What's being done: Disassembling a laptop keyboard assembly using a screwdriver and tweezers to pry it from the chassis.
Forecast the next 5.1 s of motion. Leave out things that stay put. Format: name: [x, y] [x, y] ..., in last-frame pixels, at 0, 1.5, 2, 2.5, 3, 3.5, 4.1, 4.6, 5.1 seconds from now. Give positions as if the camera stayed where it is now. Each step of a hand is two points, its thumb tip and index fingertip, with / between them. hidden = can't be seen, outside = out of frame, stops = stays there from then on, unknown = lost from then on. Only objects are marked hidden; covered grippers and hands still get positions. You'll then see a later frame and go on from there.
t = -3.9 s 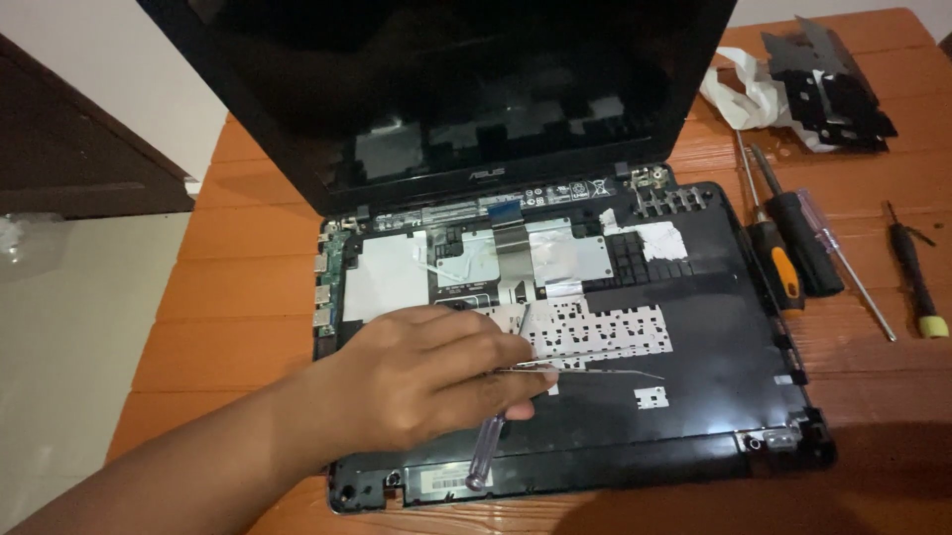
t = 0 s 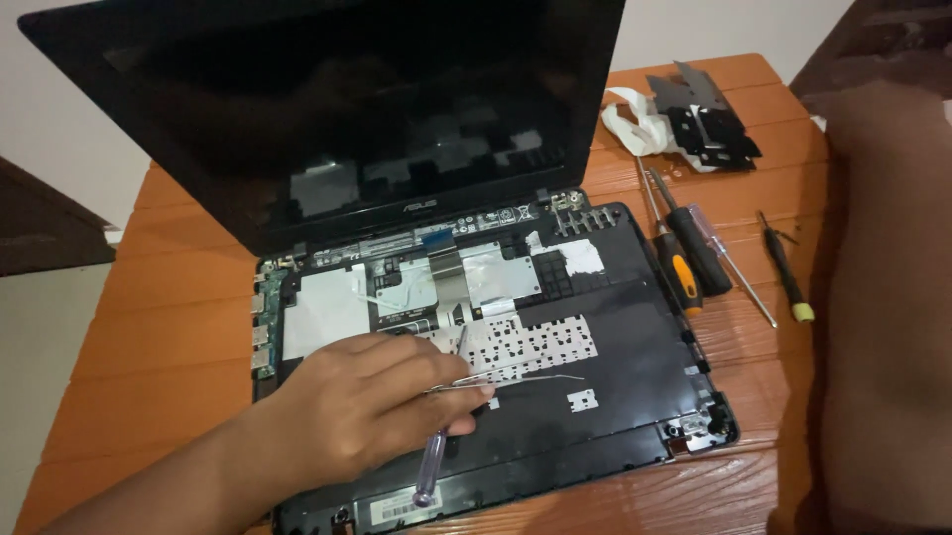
clear purple-handled screwdriver: [443, 416] [439, 419] [444, 425] [439, 426] [433, 429] [385, 355] [397, 376] [409, 383] [395, 364]
thin metal tweezers: [503, 382] [502, 381] [509, 387] [500, 387] [487, 371] [546, 283] [551, 299] [552, 324] [557, 292]
black precision screwdriver with yellow cap: [784, 267] [784, 267] [778, 268] [721, 267] [669, 292] stops
left hand: [477, 419]/[478, 393] [474, 420]/[476, 393] [478, 425]/[478, 401] [471, 422]/[475, 397] [468, 414]/[462, 393] [420, 374]/[434, 330] [429, 404]/[443, 383] [437, 412]/[452, 388] [430, 394]/[445, 375]

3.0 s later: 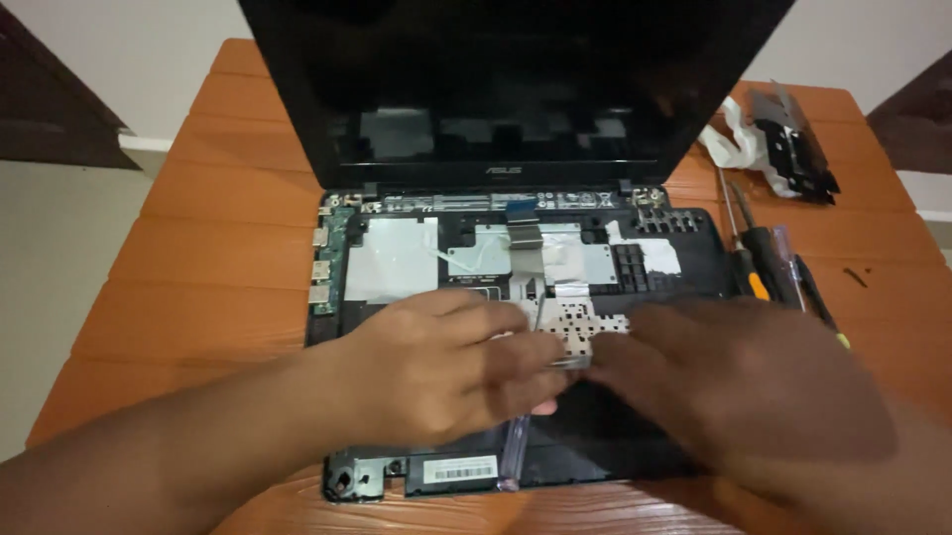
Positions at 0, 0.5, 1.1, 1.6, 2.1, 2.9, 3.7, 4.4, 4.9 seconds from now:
clear purple-handled screwdriver: [522, 409] [487, 324] [490, 348] [496, 357] [487, 335] [488, 332] [487, 333] [488, 331] [485, 322]
thin metal tweezers: [574, 361] [634, 285] [641, 302] [635, 327] [650, 296] [647, 317] [645, 329] [655, 312] [649, 326]
left hand: [559, 400]/[561, 379] [523, 350]/[546, 309] [528, 382]/[534, 364] [527, 393]/[537, 371] [526, 373]/[536, 357] [527, 367]/[536, 350] [525, 367]/[537, 350] [525, 362]/[535, 346] [525, 355]/[531, 335]
right hand: [650, 387]/[602, 368] [609, 312]/[579, 317] [585, 338]/[582, 355] [572, 355]/[568, 345] [578, 342]/[573, 331] [568, 362]/[567, 339] [563, 359]/[565, 335] [572, 342]/[577, 338] [568, 349]/[570, 335]

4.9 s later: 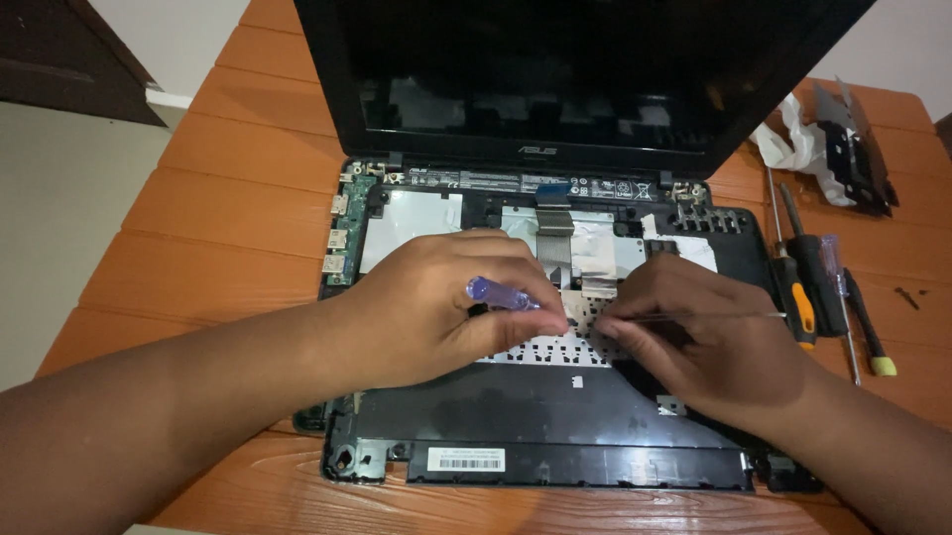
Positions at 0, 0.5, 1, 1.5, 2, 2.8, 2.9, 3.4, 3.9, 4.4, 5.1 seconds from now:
thin metal tweezers: [692, 317] [692, 320] [689, 315] [701, 297] [697, 279] [696, 291] [693, 290] [701, 283] [698, 283] [699, 276] [702, 275]
right hand: [599, 335]/[603, 321] [596, 336]/[601, 323] [595, 337]/[597, 328] [601, 327]/[606, 320] [615, 300]/[611, 297] [608, 307]/[610, 295] [612, 303]/[614, 293] [620, 299]/[620, 299] [621, 298]/[623, 310] stops

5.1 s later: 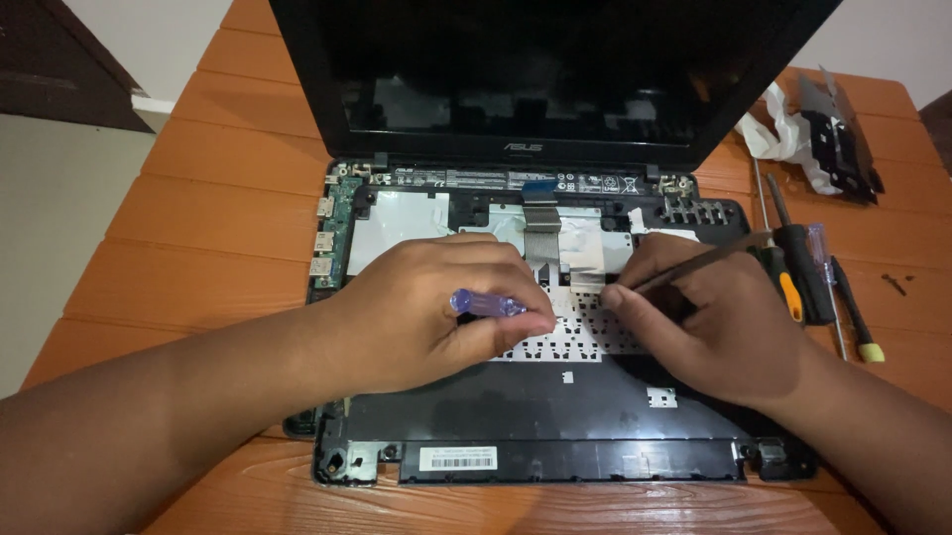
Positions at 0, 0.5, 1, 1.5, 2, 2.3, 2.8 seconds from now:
thin metal tweezers: [687, 267] [680, 289] [676, 291] [675, 289] [678, 290] [678, 291] [682, 305]
left hand: [547, 335]/[550, 320] [547, 335]/[549, 322] [546, 352]/[564, 330] [544, 353]/[566, 334] [543, 344]/[553, 330] stops
right hand: [608, 295]/[612, 307] [599, 318]/[597, 318] [598, 319]/[597, 319] [597, 319]/[593, 315] [598, 320]/[596, 316] [597, 320]/[597, 314] [589, 331]/[590, 316]

